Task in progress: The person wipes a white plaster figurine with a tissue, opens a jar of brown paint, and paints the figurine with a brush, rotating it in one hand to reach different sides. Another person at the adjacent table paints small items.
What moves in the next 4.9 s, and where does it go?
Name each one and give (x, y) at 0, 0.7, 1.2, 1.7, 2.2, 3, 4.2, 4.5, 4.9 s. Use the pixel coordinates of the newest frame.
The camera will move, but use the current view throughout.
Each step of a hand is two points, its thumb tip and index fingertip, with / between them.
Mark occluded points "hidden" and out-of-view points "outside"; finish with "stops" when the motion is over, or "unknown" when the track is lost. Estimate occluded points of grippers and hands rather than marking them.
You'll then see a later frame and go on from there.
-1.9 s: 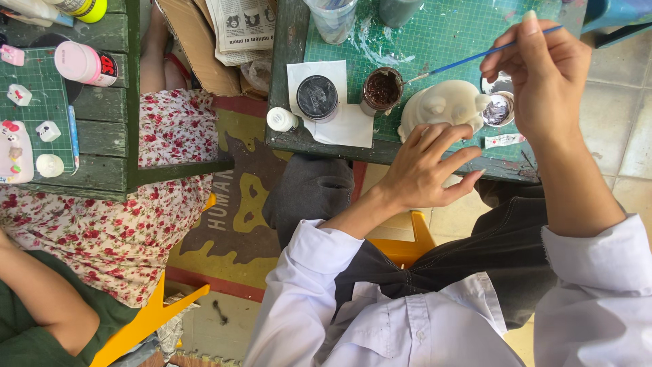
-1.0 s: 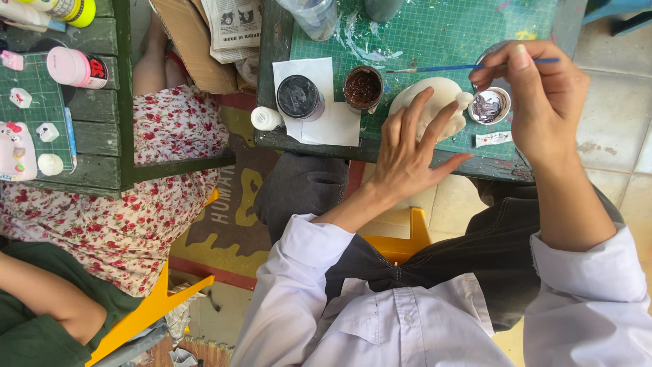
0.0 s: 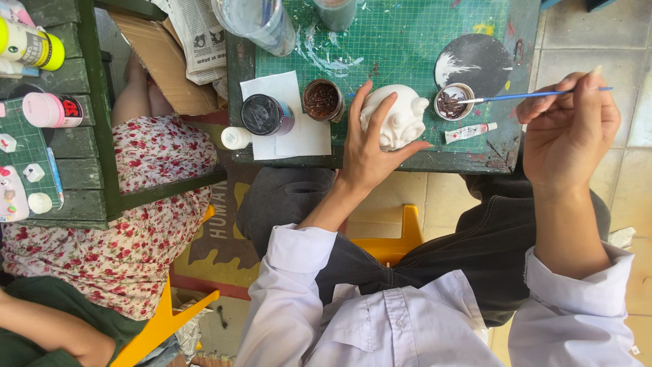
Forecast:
white plaster figurine: (393, 117) (401, 150) (392, 153) (393, 152) (391, 150) (391, 152) (386, 164) (379, 173) (377, 174)
thin blue paintbrush: (535, 95) (552, 169) (545, 166) (536, 161) (545, 164) (540, 171) (540, 156) (512, 168) (495, 163)
left hand: (423, 146)/(390, 97) (379, 159)/(362, 95) (367, 163)/(353, 100) (371, 161)/(355, 99) (371, 161)/(354, 99) (371, 162)/(353, 101) (357, 174)/(359, 103) (359, 170)/(367, 101) (358, 171)/(365, 102)
right hand: (596, 86)/(561, 112) (631, 161)/(587, 163) (619, 156)/(576, 159) (611, 148)/(565, 156) (621, 161)/(581, 160) (616, 174)/(573, 168) (622, 140)/(572, 154) (582, 145)/(539, 163) (557, 132)/(526, 158)

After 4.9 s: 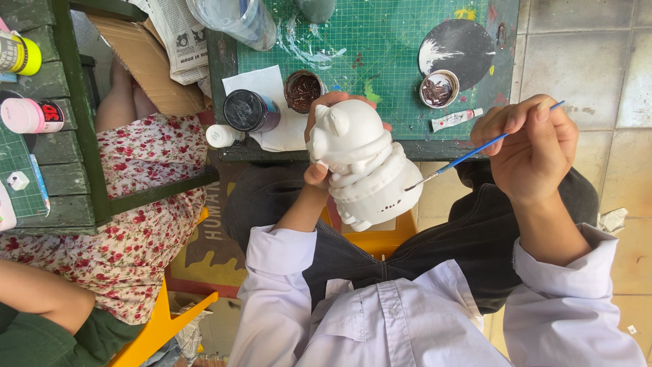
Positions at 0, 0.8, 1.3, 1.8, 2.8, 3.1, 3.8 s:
white plaster figurine: (364, 163) (362, 161) (363, 153) (365, 148) (366, 148) (364, 148) (349, 141)
thin blue paintbrush: (485, 146) (489, 142) (516, 140) (518, 149) (523, 143) (526, 150) (503, 156)
left hand: (342, 160)/(348, 89) (339, 159)/(347, 88) (339, 157)/(333, 85) (346, 166)/(322, 95) (352, 165)/(326, 95) (347, 164)/(322, 95) (315, 150)/(303, 87)
right hand: (546, 110)/(516, 140) (552, 105)/(521, 136) (591, 112)/(549, 137) (590, 138)/(552, 141) (580, 133)/(541, 142) (594, 137)/(553, 145) (570, 152)/(538, 154)

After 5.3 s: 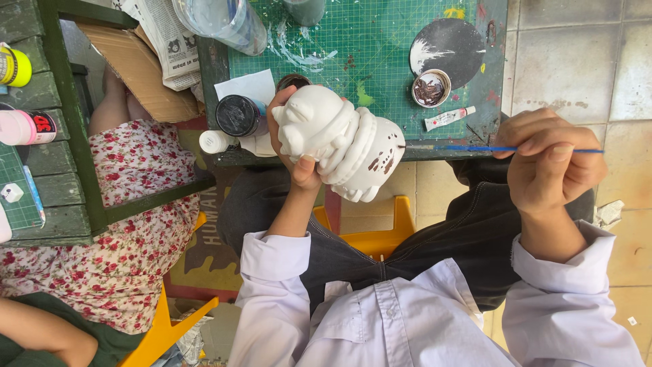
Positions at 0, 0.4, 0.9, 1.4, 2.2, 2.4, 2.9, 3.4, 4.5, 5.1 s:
thin blue paintbrush: (500, 149) (480, 175) (482, 174) (488, 152) (496, 149) (489, 157) (485, 157) (480, 172) (477, 187) (482, 188)
left hand: (310, 154)/(291, 88) (312, 155)/(291, 89) (312, 157)/(290, 90) (314, 160)/(291, 91) (320, 163)/(292, 92) (318, 161)/(290, 91) (315, 163)/(284, 91) (315, 167)/(284, 93) unknown
right hand: (564, 150)/(534, 146) (539, 182)/(509, 174) (535, 181)/(509, 173) (545, 156)/(517, 149) (552, 152)/(525, 143) (540, 156)/(516, 150) (531, 151)/(508, 151) (518, 169)/(499, 168) (520, 186)/(499, 177) (526, 190)/(502, 177)

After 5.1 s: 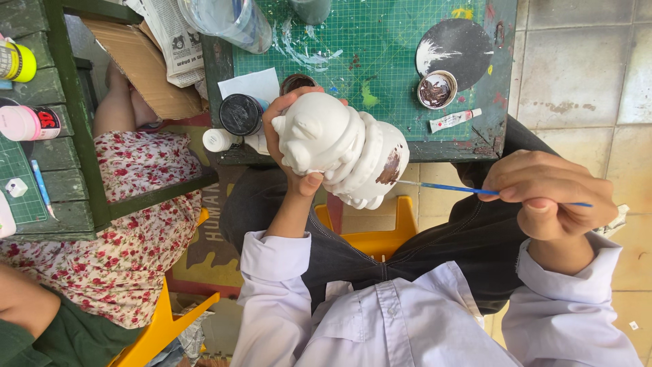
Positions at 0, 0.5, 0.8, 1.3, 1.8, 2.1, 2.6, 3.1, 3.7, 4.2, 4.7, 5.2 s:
white plaster figurine: hidden hidden hidden hidden hidden (337, 148) (339, 148) (346, 151) (343, 150) (352, 152) stops
thin blue paintbrush: (491, 193) (492, 193) (489, 185) (480, 203) (493, 188) (492, 202) (489, 198) (494, 151) (516, 148) (480, 174) (491, 161) (473, 166)
right hand: (537, 197)/(511, 182) (538, 206)/(516, 188) (525, 191)/(506, 179) (521, 212)/(501, 196) (537, 194)/(513, 184) (534, 219)/(511, 196) (525, 207)/(505, 193) (547, 146)/(522, 147) (577, 142)/(541, 142) (534, 159)/(512, 164) (541, 145)/(522, 153) (517, 151)/(499, 159)

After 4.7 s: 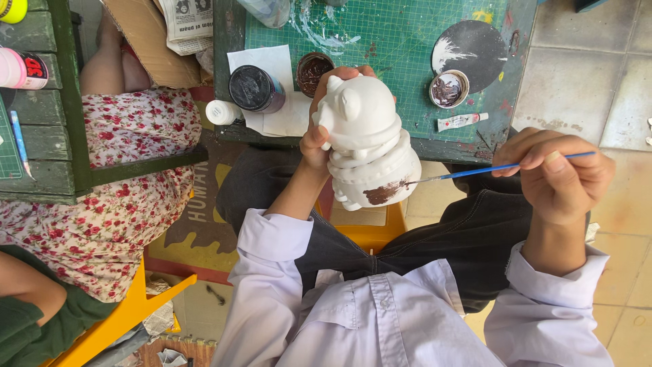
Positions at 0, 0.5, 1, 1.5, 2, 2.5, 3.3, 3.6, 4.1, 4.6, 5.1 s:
thin blue paintbrush: (499, 168) (482, 171) (488, 167) (465, 161) (473, 157) (498, 176) (502, 176) (508, 165) (506, 180) (494, 169) (496, 162)
left hand: (322, 130)/(358, 75) (327, 131)/(362, 74) (326, 131)/(359, 74) (329, 133)/(360, 75) (328, 136)/(360, 77) (333, 137)/(356, 74) (338, 138)/(354, 75) (339, 137)/(354, 76) (340, 136)/(353, 74) (334, 135)/(342, 70) (331, 133)/(335, 68)
right hand: (551, 157)/(530, 164) (528, 161)/(508, 167) (538, 156)/(515, 164) (511, 143)/(488, 156) (521, 139)/(498, 152) (551, 166)/(528, 169) (549, 170)/(528, 170) (551, 160)/(533, 161) (547, 175)/(530, 173) (540, 165)/(518, 160) (541, 160)/(519, 156)

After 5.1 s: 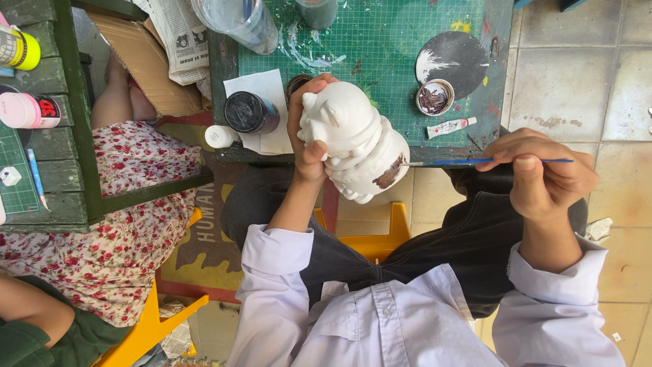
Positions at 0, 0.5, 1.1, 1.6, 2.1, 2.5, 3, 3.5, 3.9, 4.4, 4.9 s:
white plaster figurine: (354, 141) (353, 140) (353, 138) (350, 139) (349, 140) (350, 140) (394, 126) (403, 143) (407, 143) (406, 130) (405, 138)
thin blue paintbrush: (485, 161) (474, 189) (473, 191) (494, 178) (503, 162) (506, 147) (508, 98) (335, 79) (321, 80) (340, 63) (333, 73)
left hand: (322, 145)/(323, 84) (320, 144)/(320, 84) (319, 142)/(318, 84) (311, 139)/(314, 82) (305, 138)/(310, 83) (311, 140)/(313, 83) (416, 153)/(407, 117) (429, 158)/(414, 118) (434, 161)/(420, 122) (433, 158)/(421, 113) (430, 157)/(415, 112)
right hand: (527, 155)/(507, 153) (504, 187)/(491, 184) (502, 191)/(490, 186) (532, 179)/(515, 172) (545, 167)/(524, 156) (553, 148)/(532, 146) (560, 102)/(535, 105) (321, 88)/(323, 78) (322, 89)/(322, 79) (343, 59)/(343, 55) (327, 78)/(330, 70)

